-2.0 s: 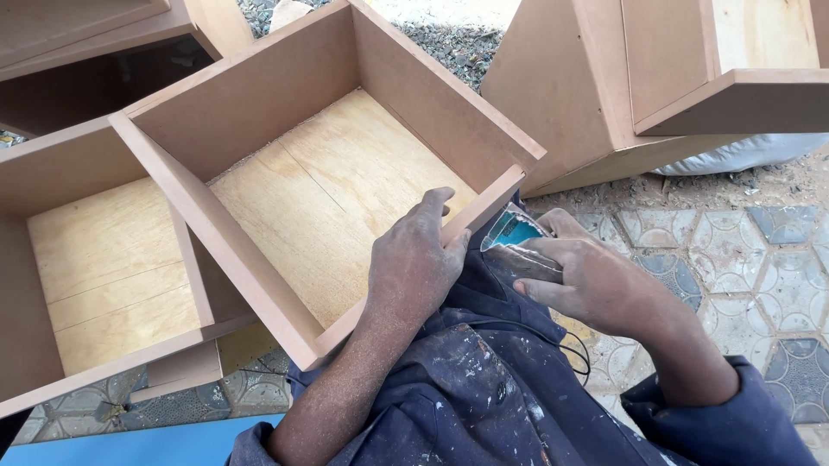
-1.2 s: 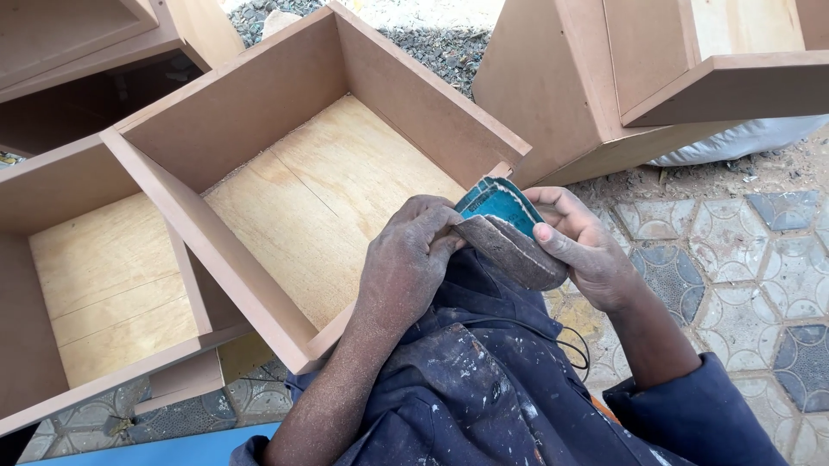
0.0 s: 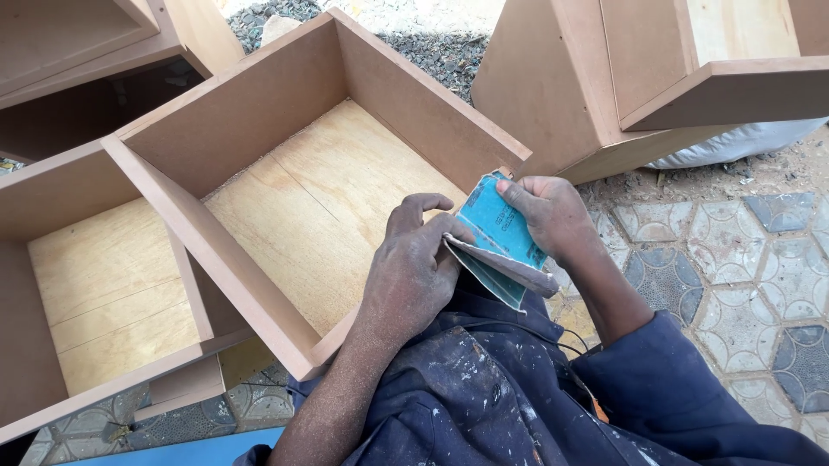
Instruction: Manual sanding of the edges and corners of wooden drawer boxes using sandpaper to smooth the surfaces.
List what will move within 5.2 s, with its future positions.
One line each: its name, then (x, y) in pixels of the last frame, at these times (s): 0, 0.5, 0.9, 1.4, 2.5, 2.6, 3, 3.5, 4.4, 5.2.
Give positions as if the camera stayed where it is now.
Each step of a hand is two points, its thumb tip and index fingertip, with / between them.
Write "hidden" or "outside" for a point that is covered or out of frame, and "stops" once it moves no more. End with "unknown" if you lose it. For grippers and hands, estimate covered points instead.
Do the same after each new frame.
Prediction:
folded blue-backed sandpaper: (499, 242) (472, 262) (477, 260) (473, 264) (482, 239) (466, 263) (484, 258) (471, 263) (470, 273) (477, 241)
left hand: (456, 256)/(465, 244) (450, 233)/(438, 235) (433, 250)/(435, 205) (432, 258)/(442, 224) (427, 247)/(430, 218) (425, 246)/(428, 216) (433, 248)/(430, 225) (431, 250)/(428, 226) (435, 254)/(429, 220) (434, 258)/(425, 208)
right hand: (502, 184)/(516, 215) (475, 203)/(488, 239) (490, 200)/(496, 235) (496, 212)/(505, 227) (504, 181)/(520, 218) (487, 197)/(497, 237) (501, 192)/(516, 235) (490, 197)/(508, 239) (486, 200)/(508, 248) (503, 180)/(521, 221)

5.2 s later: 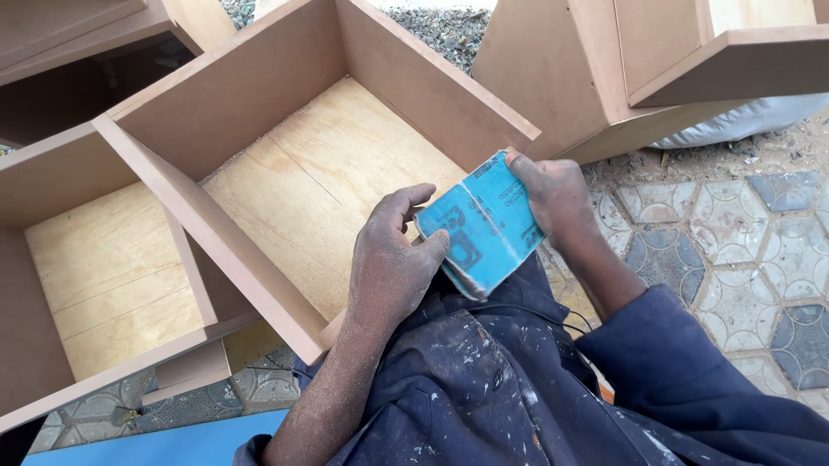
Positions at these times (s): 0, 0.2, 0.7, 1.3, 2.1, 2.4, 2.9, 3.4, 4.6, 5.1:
folded blue-backed sandpaper: (482, 224) (472, 271) (482, 224) (470, 256) (484, 231) (464, 192) (425, 231) (474, 201) (480, 239) (477, 266)
left hand: (439, 241)/(429, 189) (442, 247)/(435, 194) (442, 237)/(438, 195) (442, 230)/(439, 203) (438, 240)/(448, 218) (396, 187)/(386, 174) (352, 201)/(344, 166) (344, 198)/(352, 163) (462, 226)/(454, 235) (463, 231)/(460, 224)
right hand: (509, 161)/(527, 203) (482, 191)/(502, 227) (504, 160)/(528, 205) (483, 181)/(501, 229) (530, 239)/(480, 202) (500, 192)/(469, 179) (480, 238)/(424, 217) (470, 221)/(465, 170) (475, 267)/(504, 242) (455, 270)/(470, 228)

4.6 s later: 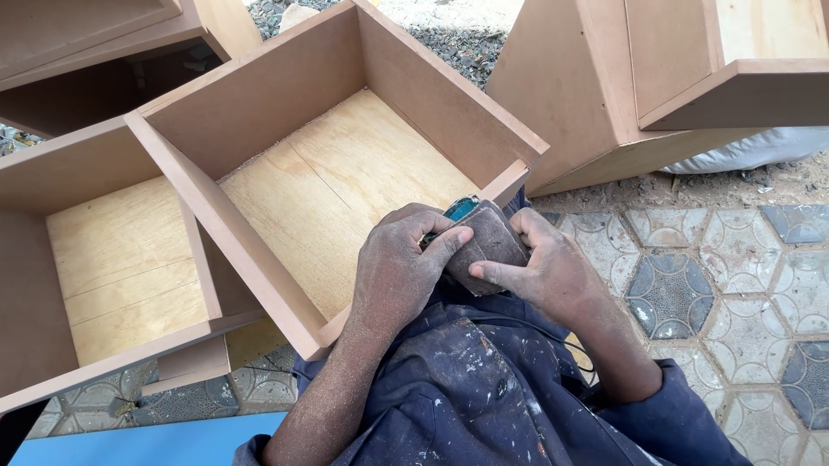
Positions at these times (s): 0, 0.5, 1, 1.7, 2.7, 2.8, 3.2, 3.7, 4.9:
folded blue-backed sandpaper: (482, 246) (478, 272) (518, 222) (532, 200) (521, 201) (486, 238) (478, 261) (499, 213) (486, 227)
wooden drawer box with plywood bottom: (337, 171) (329, 170) (324, 171) (317, 171) (306, 175) (306, 173) (306, 171) (299, 176) (297, 182)
left hand: (465, 232)/(457, 240) (466, 236)/(462, 229) (452, 245)/(442, 223) (445, 246)/(435, 226) (434, 223)/(431, 215) (426, 214)/(426, 208) (417, 203)/(422, 207) (411, 196)/(403, 198) (394, 198)/(373, 183)
right hand: (475, 273)/(505, 250) (456, 275)/(472, 234) (510, 195)/(535, 173) (488, 183)/(545, 164) (540, 226)/(505, 176) (507, 244)/(465, 211) (474, 263)/(455, 235) (515, 211)/(479, 190) (489, 220)/(458, 208)

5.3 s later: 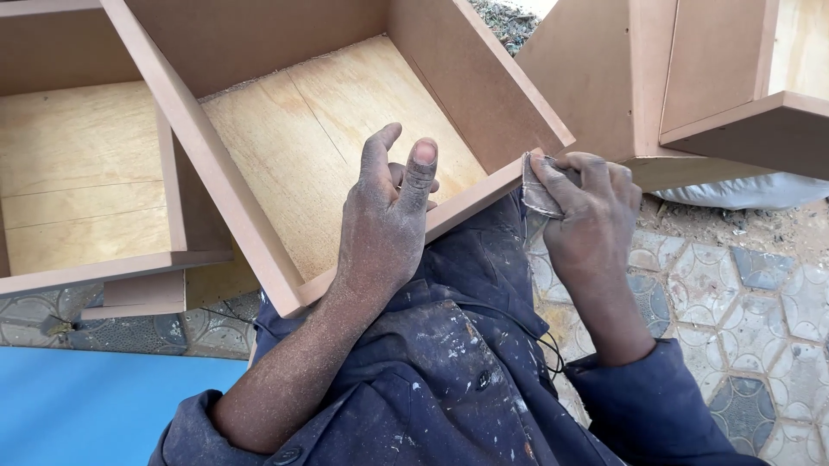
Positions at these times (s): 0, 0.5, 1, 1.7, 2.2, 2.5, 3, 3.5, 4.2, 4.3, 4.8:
folded blue-backed sandpaper: (545, 186) (581, 228) (409, 342) (498, 269) (493, 268) (436, 331) (540, 244) (516, 227) (456, 272) (452, 279) (519, 183)
wooden drawer box with plywood bottom: (337, 107) (369, 115) (382, 116) (360, 132) (352, 134) (347, 139) (339, 129) (334, 133) (328, 119) (328, 112) (333, 118)
left hand: (424, 145)/(396, 132) (405, 144)/(410, 139) (401, 182)/(384, 166) (468, 274)/(463, 219) (370, 269)/(352, 252) (427, 255)/(401, 225) (411, 224)/(370, 257) (398, 192)/(385, 221) (395, 180)/(382, 215) (397, 180)/(382, 215) (405, 182)/(390, 216)
right hand: (554, 193)/(528, 159) (604, 232)/(560, 203) (411, 347)/(390, 338) (520, 284)/(489, 260) (511, 283)/(483, 265) (449, 315)/(410, 317) (521, 261)/(533, 223) (504, 194)/(537, 170) (415, 248)/(458, 205) (415, 258)/(457, 209) (510, 191)/(512, 157)

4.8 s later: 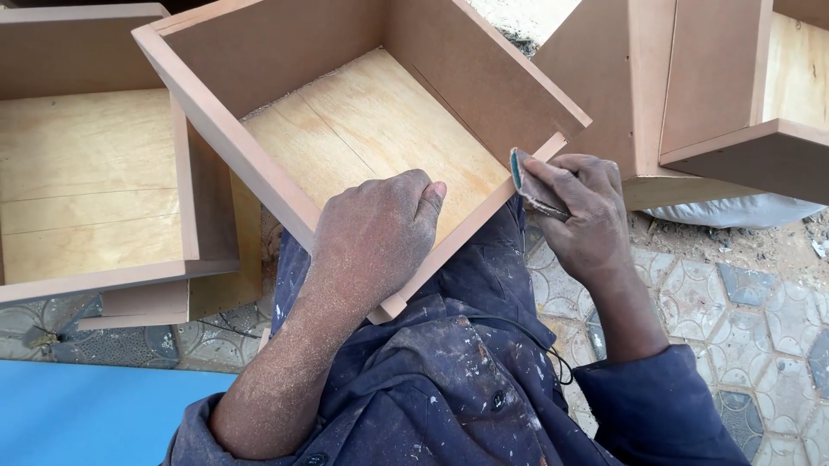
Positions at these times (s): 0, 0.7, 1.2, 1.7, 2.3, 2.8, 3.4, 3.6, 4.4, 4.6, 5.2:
folded blue-backed sandpaper: (536, 185) (468, 272) (558, 191) (497, 236) (552, 173) (550, 172) (523, 199) (464, 276) (571, 182) (482, 242) (453, 270)
wooden drawer box with plywood bottom: (363, 123) (366, 125) (368, 125) (362, 121) (352, 119) (359, 120) (368, 127) (374, 123) (386, 122) (390, 127) (399, 139)
left hand: (433, 183)/(415, 218) (431, 174)/(417, 211) (434, 181)/(420, 202) (434, 187)/(417, 210) (438, 192)/(421, 206) (436, 182)/(422, 203) (439, 178)/(423, 172) (453, 188)/(423, 173) (460, 183)/(431, 172) (459, 179)/(436, 169) (442, 163)/(426, 142)
right hand: (526, 194)/(529, 160) (465, 284)/(428, 263) (565, 163)/(567, 130) (475, 207)/(496, 183) (538, 141)/(566, 130) (534, 141)/(553, 133) (514, 166)/(528, 151) (440, 253)/(450, 217) (561, 151)/(603, 138) (465, 213)/(486, 189) (407, 249)/(449, 238)

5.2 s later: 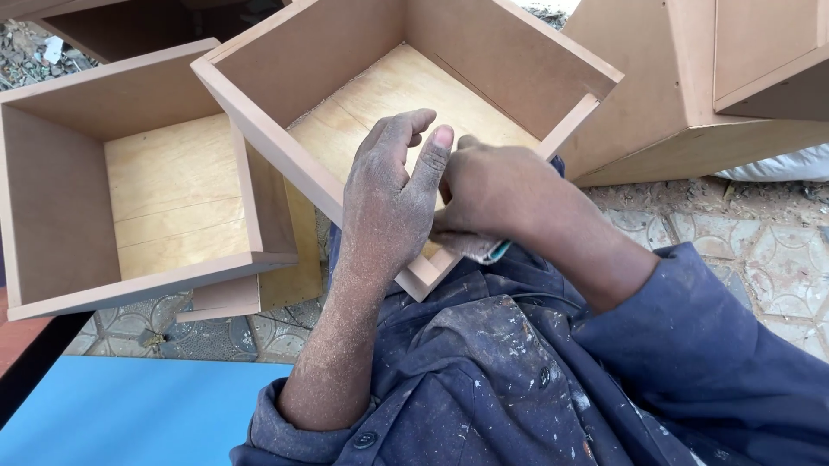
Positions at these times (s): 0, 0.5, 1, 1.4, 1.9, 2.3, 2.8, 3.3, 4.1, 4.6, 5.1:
folded blue-backed sandpaper: (473, 243) (462, 271) (528, 155) (529, 157) (538, 132) (541, 131) (557, 140) (493, 218) (588, 142) (546, 179) (549, 189)
wooden drawer box with plywood bottom: (402, 119) (398, 120) (386, 122) (380, 118) (395, 113) (391, 115) (383, 111) (395, 107) (408, 95) (398, 101) (397, 95)
left hand: (442, 135)/(430, 121) (436, 132)/(422, 118) (426, 134)/(410, 122) (420, 131)/(403, 121) (435, 130)/(417, 119) (437, 139)/(415, 132) (434, 147)/(418, 141) (426, 136)/(431, 141) (462, 152)/(442, 146) (513, 248)/(478, 183) (487, 211)/(467, 171)
right hand: (425, 227)/(465, 213) (415, 237)/(438, 220) (503, 148)/(533, 141) (502, 137)/(531, 147) (539, 166)/(546, 115) (524, 163)/(542, 121) (562, 180)/(553, 116) (502, 251)/(474, 200) (555, 176)/(590, 117) (505, 208)/(577, 144) (509, 226)/(582, 149)

